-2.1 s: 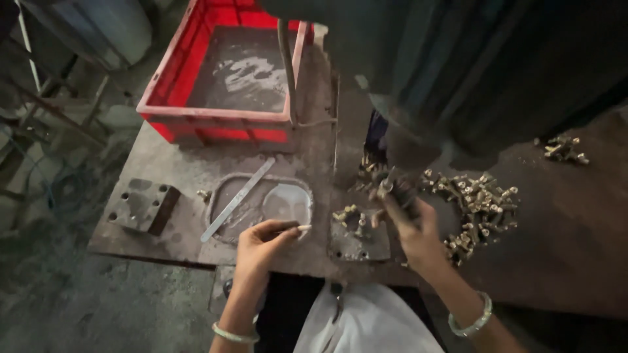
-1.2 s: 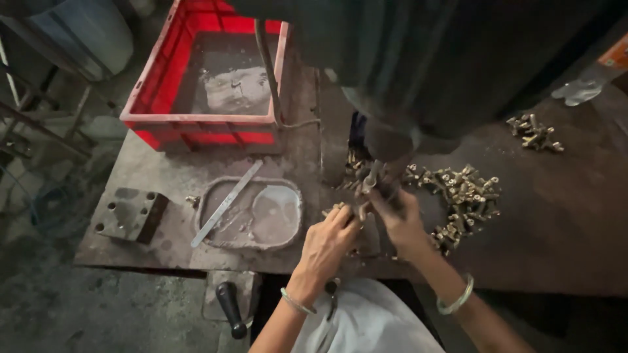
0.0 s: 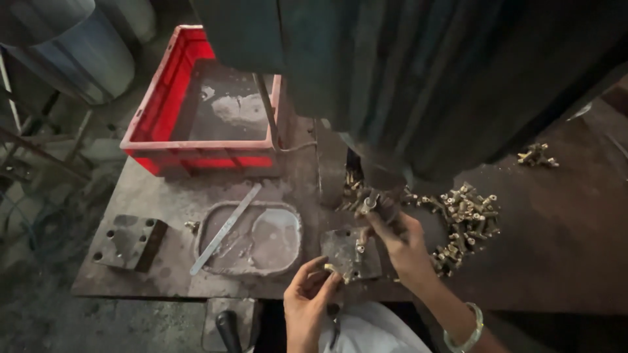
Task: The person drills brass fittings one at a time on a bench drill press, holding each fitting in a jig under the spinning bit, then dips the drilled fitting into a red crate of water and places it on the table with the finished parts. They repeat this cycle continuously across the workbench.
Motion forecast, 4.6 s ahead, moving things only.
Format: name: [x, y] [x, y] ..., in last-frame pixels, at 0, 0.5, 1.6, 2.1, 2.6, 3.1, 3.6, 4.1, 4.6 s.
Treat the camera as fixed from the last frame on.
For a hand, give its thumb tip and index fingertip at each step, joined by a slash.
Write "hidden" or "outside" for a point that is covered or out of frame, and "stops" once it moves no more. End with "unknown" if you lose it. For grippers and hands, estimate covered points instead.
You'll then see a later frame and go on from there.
dark metal holding jig: [384, 209] [382, 214] [369, 245] [384, 217] [384, 206] [385, 203] [386, 197] [390, 200] [390, 202]
brass fitting: [335, 271] [336, 240] hidden hidden hidden hidden hidden hidden hidden
brass fitting: [370, 203] [367, 210] [343, 236] stops
brass fitting: [361, 243] [361, 243] hidden [371, 208] [373, 197] [374, 197] [371, 200] [378, 204] [377, 207]
brass fitting: hidden hidden hidden hidden hidden hidden [394, 263] [382, 259] [370, 258]
left hand: [334, 277]/[327, 258] [335, 249]/[324, 225] [326, 263]/[323, 239] [367, 224]/[345, 196] [423, 268]/[426, 249] [417, 237]/[414, 231] [386, 275]/[385, 259] [380, 274]/[380, 250] [349, 263]/[351, 239]
right hand: [370, 217]/[361, 215] [372, 223]/[365, 218] [380, 259]/[370, 248] [375, 226]/[371, 212] [371, 213]/[366, 208] [375, 213]/[382, 204] [375, 210]/[369, 207] stops

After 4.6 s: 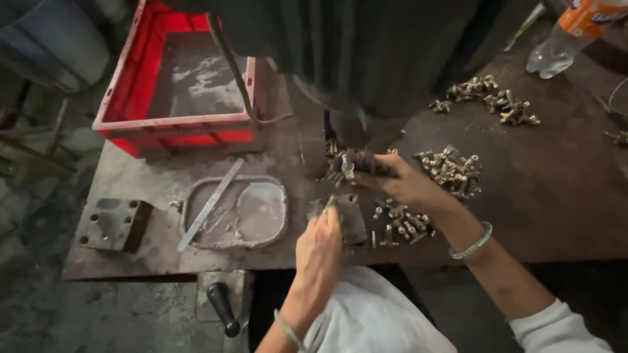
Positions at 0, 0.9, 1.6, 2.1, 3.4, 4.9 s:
dark metal holding jig: [367, 165] [360, 175] [361, 176] [357, 177] [360, 176] [356, 196]
brass fitting: [330, 203] [330, 203] [330, 203] [330, 203] [317, 234] hidden
brass fitting: [349, 222] [333, 222] [333, 222] [333, 222] [333, 222] [340, 193]
left hand: [331, 229]/[332, 206] [252, 231]/[257, 221] [312, 249]/[311, 243] [328, 245]/[324, 231] [316, 241]/[308, 222] [340, 206]/[331, 190]
right hand: [354, 179]/[342, 172] [350, 185]/[341, 177] [347, 181]/[338, 175] [343, 181]/[336, 175] [348, 178]/[338, 174] [350, 206]/[347, 187]

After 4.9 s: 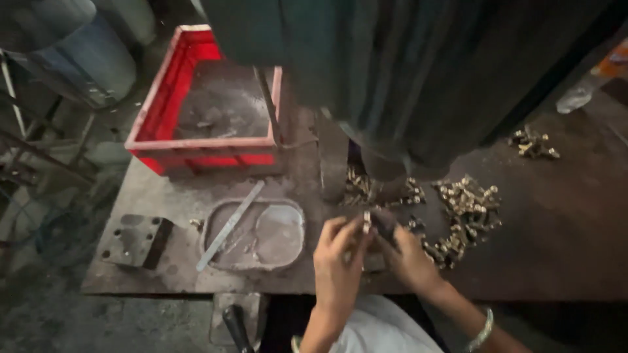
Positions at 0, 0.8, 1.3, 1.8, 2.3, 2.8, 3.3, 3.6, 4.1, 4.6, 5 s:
dark metal holding jig: [382, 225] [385, 208] [377, 196] [357, 206] [360, 197] [372, 193] [365, 195] [370, 191] stops
brass fitting: [367, 222] [368, 202] [380, 189] [370, 201] [375, 193] [380, 199] [376, 200] [380, 197] stops
brass fitting: hidden hidden [412, 293] [380, 251] [354, 249] [361, 255] stops
left hand: [369, 235]/[360, 219] [418, 252]/[417, 239] [407, 291]/[406, 284] [373, 268]/[386, 248] [392, 240]/[391, 233] [301, 272]/[308, 256] [288, 251]/[290, 242] [315, 268]/[316, 260] [357, 277]/[353, 266] [352, 237]/[346, 222] [350, 249]/[345, 236]
right hand: [375, 235]/[372, 215] [367, 213]/[381, 202] [361, 203]/[363, 191] [351, 216]/[367, 216] [349, 212]/[352, 210] [349, 191]/[353, 200] [347, 194]/[350, 198] [355, 189]/[349, 189] [357, 192]/[352, 193] [355, 189]/[350, 193] [352, 193]/[352, 199]

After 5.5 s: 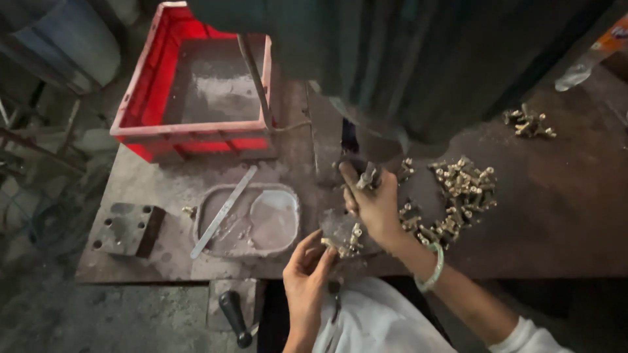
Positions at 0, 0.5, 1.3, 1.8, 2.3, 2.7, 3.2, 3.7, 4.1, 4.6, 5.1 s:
dark metal holding jig: [358, 171] [356, 181] [376, 254] [363, 216] [359, 176] [354, 170] [347, 183] [338, 190] [349, 181] [365, 169] [357, 178]
brass fitting: [333, 245] [326, 229] hidden hidden hidden hidden hidden hidden hidden hidden hidden
brass fitting: [368, 177] [367, 187] [349, 216] stops
brass fitting: [355, 235] [355, 235] [355, 235] [344, 228] [372, 179] [368, 178] [365, 175] [358, 183] [369, 175] [377, 175] [369, 185]
brass fitting: hidden hidden hidden hidden hidden hidden [399, 248] [374, 237] [366, 237] [355, 238] [355, 238]
left hand: [331, 253]/[322, 234] [326, 240]/[316, 219] [334, 303]/[338, 286] [360, 233]/[348, 209] [352, 247]/[339, 217] [391, 230]/[389, 214] [390, 257]/[392, 243] [367, 256]/[377, 235] [398, 235]/[400, 227] [342, 258]/[352, 239] [278, 248]/[281, 242]
right hand: [341, 174]/[342, 181] [341, 177]/[341, 182] [382, 271]/[377, 253] [354, 237]/[350, 217] [350, 170]/[353, 181] [341, 169]/[353, 198] [344, 195]/[364, 205] [342, 197]/[354, 201] [342, 194]/[349, 198] [350, 167]/[354, 184] [344, 174]/[340, 178]

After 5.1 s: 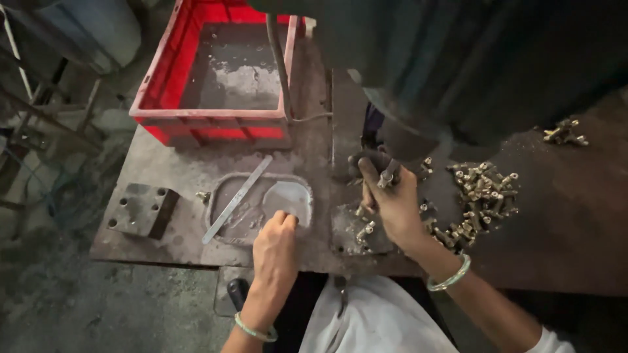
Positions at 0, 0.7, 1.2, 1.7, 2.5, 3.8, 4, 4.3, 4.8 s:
dark metal holding jig: [376, 168] [373, 170] [374, 172] [375, 171] [382, 179] [372, 180] [377, 166] [377, 157] [369, 170]
brass fitting: [389, 176] [387, 176] [385, 179] [387, 178] [384, 175] [356, 212] stops
brass fitting: [366, 231] [366, 231] [366, 231] [366, 231] [366, 231] [392, 185] [401, 169] [403, 162] [403, 172]
left hand: [289, 233]/[293, 227] [343, 256]/[340, 247] [353, 252]/[343, 241] [360, 218]/[354, 204] [371, 211]/[378, 187] [382, 216]/[356, 179] [358, 226]/[342, 200] [414, 238]/[419, 209] [410, 254]/[411, 239]
right hand: [363, 163]/[358, 167] [361, 166]/[353, 171] [364, 167]/[362, 174] [364, 165]/[360, 174] [370, 205]/[376, 185] [360, 180]/[362, 173] [366, 163]/[373, 172] [364, 153]/[371, 178] [352, 171]/[356, 174]

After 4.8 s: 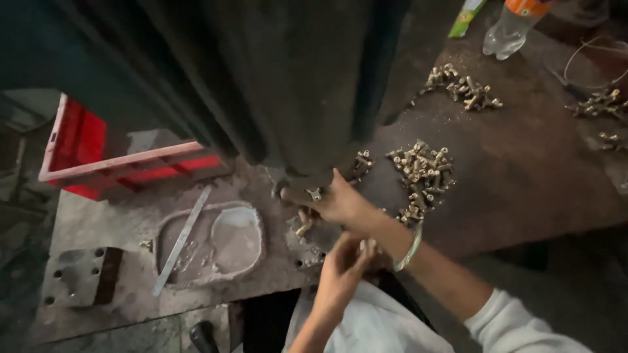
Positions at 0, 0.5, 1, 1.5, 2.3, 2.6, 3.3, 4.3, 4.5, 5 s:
brass fitting: [304, 227] [304, 227] [304, 227] [304, 227] [304, 227] [304, 227] [308, 231] [302, 255] [307, 254] [307, 256]
brass fitting: [315, 193] [313, 195] [312, 195] [305, 202] [290, 207] [289, 209] [295, 211] [300, 208] [295, 207] [291, 211]
brass fitting: [369, 247] [336, 240] [323, 243] [321, 249] stops
left hand: [368, 259]/[366, 244] [338, 267]/[339, 248] [359, 258]/[358, 246] [244, 273]/[246, 262] [302, 281]/[298, 272] [316, 279]/[310, 268] [311, 250]/[303, 227] [305, 264]/[298, 247] stops
right hand: [284, 196]/[291, 196] [295, 209]/[302, 207] [290, 205]/[310, 212] [293, 194]/[307, 206] [290, 190]/[301, 204] [291, 191]/[287, 191] [291, 190]/[306, 207] [291, 194]/[302, 206] [290, 189]/[301, 204] [290, 191]/[294, 196]

